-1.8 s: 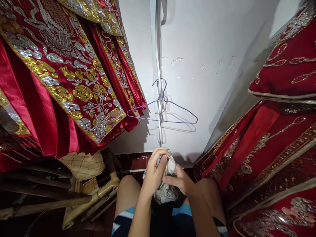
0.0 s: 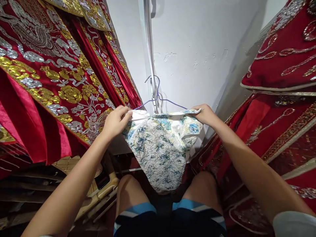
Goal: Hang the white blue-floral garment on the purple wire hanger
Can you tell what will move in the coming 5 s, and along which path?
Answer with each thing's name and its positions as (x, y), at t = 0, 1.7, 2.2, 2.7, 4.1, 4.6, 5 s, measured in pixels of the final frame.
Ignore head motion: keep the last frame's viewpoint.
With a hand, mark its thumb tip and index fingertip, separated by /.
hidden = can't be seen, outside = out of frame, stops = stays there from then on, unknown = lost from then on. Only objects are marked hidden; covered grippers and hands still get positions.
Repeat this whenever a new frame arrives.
white blue-floral garment: (162, 146) hidden hidden (151, 147) (157, 143) (155, 135) (165, 139)
purple wire hanger: (159, 107) hidden hidden (147, 110) stops
right hand: (187, 115)/(189, 115) (195, 172)/(181, 163) (181, 166)/(179, 172) (166, 159)/(166, 167) (156, 112)/(160, 118) (161, 144)/(164, 151) (173, 157)/(178, 166)

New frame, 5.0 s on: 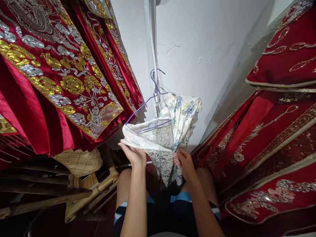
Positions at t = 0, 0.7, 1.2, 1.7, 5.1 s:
white blue-floral garment: (167, 135) (166, 157) (159, 175) (166, 168) hidden
left hand: (128, 138)/(133, 131) (151, 144)/(155, 140) (160, 147)/(162, 145) (164, 160)/(162, 162) unknown
right hand: (174, 153)/(179, 161) (175, 155)/(176, 163) (162, 153)/(165, 154) (168, 156)/(167, 153) (171, 171)/(158, 151)

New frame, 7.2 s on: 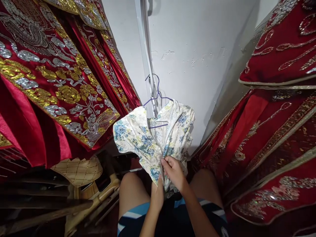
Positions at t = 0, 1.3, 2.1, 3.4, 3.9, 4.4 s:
white blue-floral garment: (156, 142) (156, 137) (161, 140) (167, 135) (177, 170) (175, 176)
left hand: (160, 174)/(162, 167) (164, 165)/(164, 169) (162, 108)/(162, 111) unknown
right hand: (161, 159)/(164, 167) (168, 143)/(167, 147) (167, 110)/(165, 112) (164, 147)/(164, 150) (183, 152)/(178, 161) (176, 153)/(173, 158)

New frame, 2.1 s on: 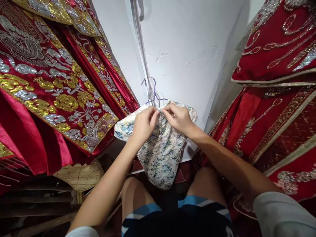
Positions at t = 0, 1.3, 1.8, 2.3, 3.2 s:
white blue-floral garment: (159, 142) (166, 136) (176, 171) (174, 177) (160, 148)
right hand: (163, 112)/(162, 114) (163, 148)/(164, 151) (182, 152)/(178, 161) (174, 154)/(172, 158) (180, 121)/(180, 125)

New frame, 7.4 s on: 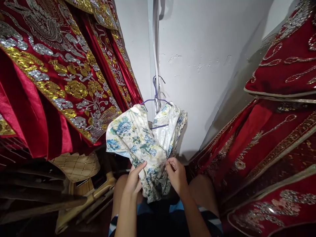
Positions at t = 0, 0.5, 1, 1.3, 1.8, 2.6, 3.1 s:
white blue-floral garment: (149, 146) (155, 141) (160, 142) (158, 145) (155, 136) (175, 150) (170, 173)
left hand: (146, 161)/(145, 153) (158, 165)/(151, 162) (165, 171)/(165, 174) (152, 128)/(154, 122) (118, 95)/(122, 98) (151, 141)/(154, 144) (167, 162)/(169, 161)
right hand: (166, 162)/(167, 167) (168, 163)/(166, 165) (166, 107)/(164, 110) (163, 114)/(161, 115) (160, 138)/(156, 140) (179, 160)/(176, 165) (171, 154)/(171, 149)

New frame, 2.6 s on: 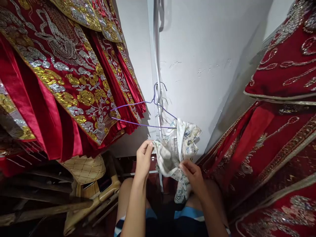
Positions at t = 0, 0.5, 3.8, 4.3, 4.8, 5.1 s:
white blue-floral garment: (178, 153) (172, 176) hidden hidden (159, 144) (155, 140)
purple wire hanger: (151, 114) (151, 114) hidden hidden (160, 115) (160, 115)
left hand: (154, 143)/(157, 146) (170, 164)/(172, 163) unknown
right hand: (181, 162)/(179, 167) (174, 157)/(173, 152) (189, 204)/(158, 156) (178, 186)/(171, 166) (171, 163)/(171, 167) (163, 163)/(166, 165)

